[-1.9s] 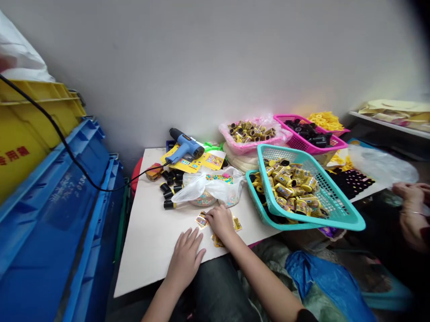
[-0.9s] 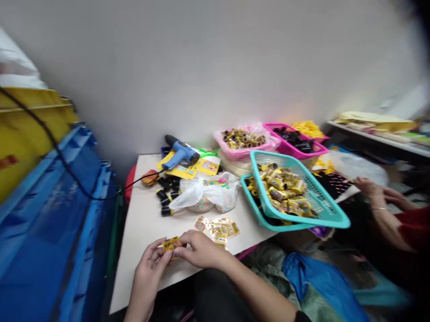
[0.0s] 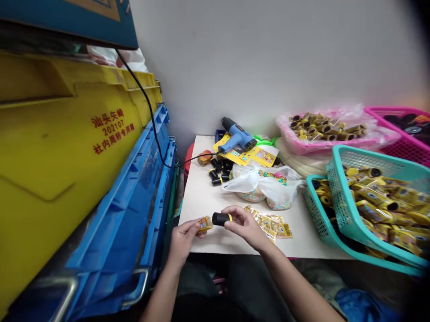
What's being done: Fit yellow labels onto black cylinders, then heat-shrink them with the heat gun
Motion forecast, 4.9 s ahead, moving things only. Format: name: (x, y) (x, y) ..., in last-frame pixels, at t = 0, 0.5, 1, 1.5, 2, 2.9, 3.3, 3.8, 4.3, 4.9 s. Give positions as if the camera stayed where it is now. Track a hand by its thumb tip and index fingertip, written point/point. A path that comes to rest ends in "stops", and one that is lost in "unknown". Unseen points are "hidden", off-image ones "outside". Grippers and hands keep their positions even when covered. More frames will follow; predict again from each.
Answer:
yellow label sleeve: (205, 224) (214, 230) (227, 241) (262, 240) hidden hidden hidden hidden hidden hidden
black cylinder with yellow cap: (222, 219) (223, 231) (232, 241) (267, 244) hidden hidden hidden hidden hidden hidden
yellow label sleeve: hidden hidden hidden (260, 215) (260, 215) (247, 215) (232, 217) (204, 219) (201, 221) (212, 231)
black cylinder with yellow cap: (218, 182) (218, 182) (218, 182) (218, 182) (218, 182) (218, 182) (218, 182) (215, 181) (225, 211) (222, 224)
left hand: (200, 221)/(204, 219) (226, 233)/(223, 222) (240, 247)/(236, 235) (252, 238)/(244, 213) (248, 226)/(253, 218) (238, 216)/(240, 214) (232, 215)/(226, 204) (206, 216)/(203, 215) (202, 215)/(204, 216) (217, 226)/(215, 219)
right hand: (224, 222)/(220, 213) (229, 236)/(224, 223) (238, 233)/(219, 227) (274, 250)/(273, 229) (261, 210)/(263, 210) (248, 212)/(250, 211) (235, 210)/(236, 200) (208, 182)/(210, 176) (229, 209)/(224, 203) (227, 229)/(225, 221)

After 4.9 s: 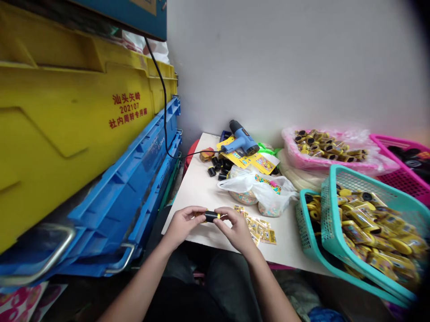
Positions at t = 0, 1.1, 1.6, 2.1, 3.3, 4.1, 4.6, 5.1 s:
yellow label sleeve: (201, 216) (210, 224) (220, 234) (322, 228) hidden hidden hidden hidden
black cylinder with yellow cap: (212, 216) (212, 223) (219, 233) (290, 226) hidden hidden hidden hidden
yellow label sleeve: hidden (239, 212) (239, 212) (239, 212) (237, 214) (200, 202) (193, 200) (213, 213)
black cylinder with yellow cap: (212, 172) (212, 172) (212, 172) (212, 172) (212, 172) (212, 170) (213, 186) (220, 216)
left hand: (206, 216)/(206, 211) (212, 227)/(213, 218) (223, 238)/(220, 228) (249, 230)/(248, 219) (231, 223)/(234, 226) (201, 200)/(197, 194) (192, 199)/(191, 198) (210, 209)/(209, 207)
right hand: (215, 221)/(215, 214) (218, 229)/(215, 220) (228, 229)/(216, 220) (304, 243)/(320, 232) (236, 211)/(239, 212) (207, 175)/(210, 172) (214, 184)/(214, 182) (232, 214)/(227, 213)

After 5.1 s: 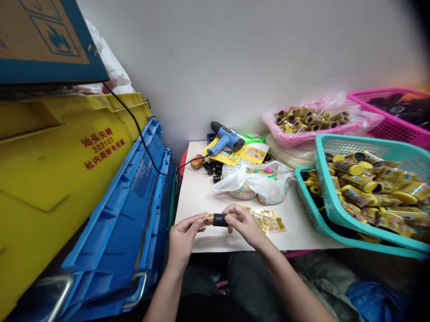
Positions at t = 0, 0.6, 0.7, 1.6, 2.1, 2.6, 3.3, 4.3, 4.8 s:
yellow label sleeve: (208, 220) (220, 220) (219, 222) (210, 215) (215, 216) (216, 214) (229, 229) hidden hidden
black cylinder with yellow cap: (220, 220) (227, 222) (225, 223) (219, 224) (223, 226) (224, 224) (229, 233) hidden hidden
left hand: (203, 218)/(204, 216) (214, 222)/(216, 218) (214, 222)/(216, 217) (213, 216)/(204, 200) (212, 216)/(205, 218) (222, 218)/(207, 207) (233, 237)/(225, 211) (263, 201)/(260, 191) (228, 159)/(233, 165)
right hand: (225, 216)/(224, 215) (235, 219)/(228, 219) (233, 220)/(227, 219) (230, 221)/(227, 221) (235, 222)/(229, 224) (225, 231)/(229, 225) (234, 246)/(228, 224) (317, 228)/(308, 216) (278, 167)/(281, 165)

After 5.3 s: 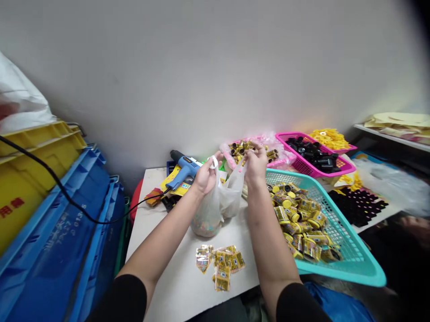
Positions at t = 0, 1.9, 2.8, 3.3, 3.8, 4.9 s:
white plastic bag of colorful beads: (215, 202) (228, 198) stops
bunch of black cylinders with yellow caps: (172, 202) (179, 228) (178, 228) (177, 237) stops
black cylinder with yellow cap: hidden hidden hidden hidden (148, 247) (139, 256)
left hand: (213, 159)/(222, 154) (174, 215)/(178, 207) unknown
right hand: (249, 150)/(251, 143) (176, 214)/(180, 205) (172, 195)/(175, 191) (182, 229)/(183, 219) (198, 256)/(201, 247) unknown

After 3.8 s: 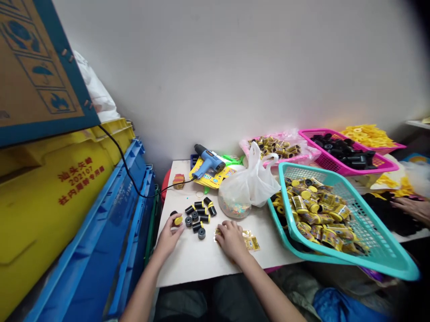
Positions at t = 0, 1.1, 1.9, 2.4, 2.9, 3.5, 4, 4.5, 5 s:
black cylinder with yellow cap: (176, 219) (169, 226) (179, 249) (201, 253) (201, 253) (201, 253) (199, 253) (200, 262) (203, 269)
yellow label sleeve: hidden hidden hidden (223, 239) (212, 272) (204, 275) (176, 271) (188, 269) (197, 273)
left hand: (183, 225)/(182, 217) (178, 228)/(172, 221) (183, 250)/(181, 240) (206, 260)/(202, 246) (213, 268)/(206, 257) (203, 267)/(202, 262) (173, 268)/(176, 262) (184, 270)/(187, 262) (207, 278)/(203, 268)

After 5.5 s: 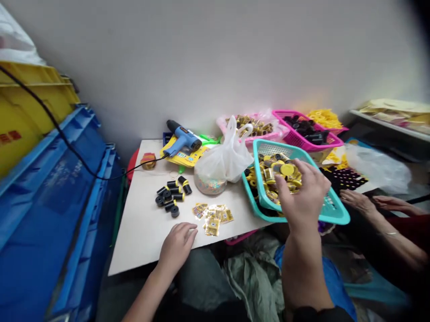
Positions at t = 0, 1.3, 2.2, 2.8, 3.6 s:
yellow label sleeve: hidden (167, 238) (164, 245) (162, 255) hidden
black cylinder with yellow cap: (175, 211) (175, 211) (176, 237) (168, 253) hidden
left hand: (197, 232)/(200, 230) (163, 236)/(162, 228) (157, 244)/(161, 240) (174, 256)/(175, 244) (187, 229)/(192, 224)
right hand: (270, 182)/(282, 168) (175, 220)/(178, 214) (176, 249)/(172, 233) (171, 247)/(161, 244) unknown

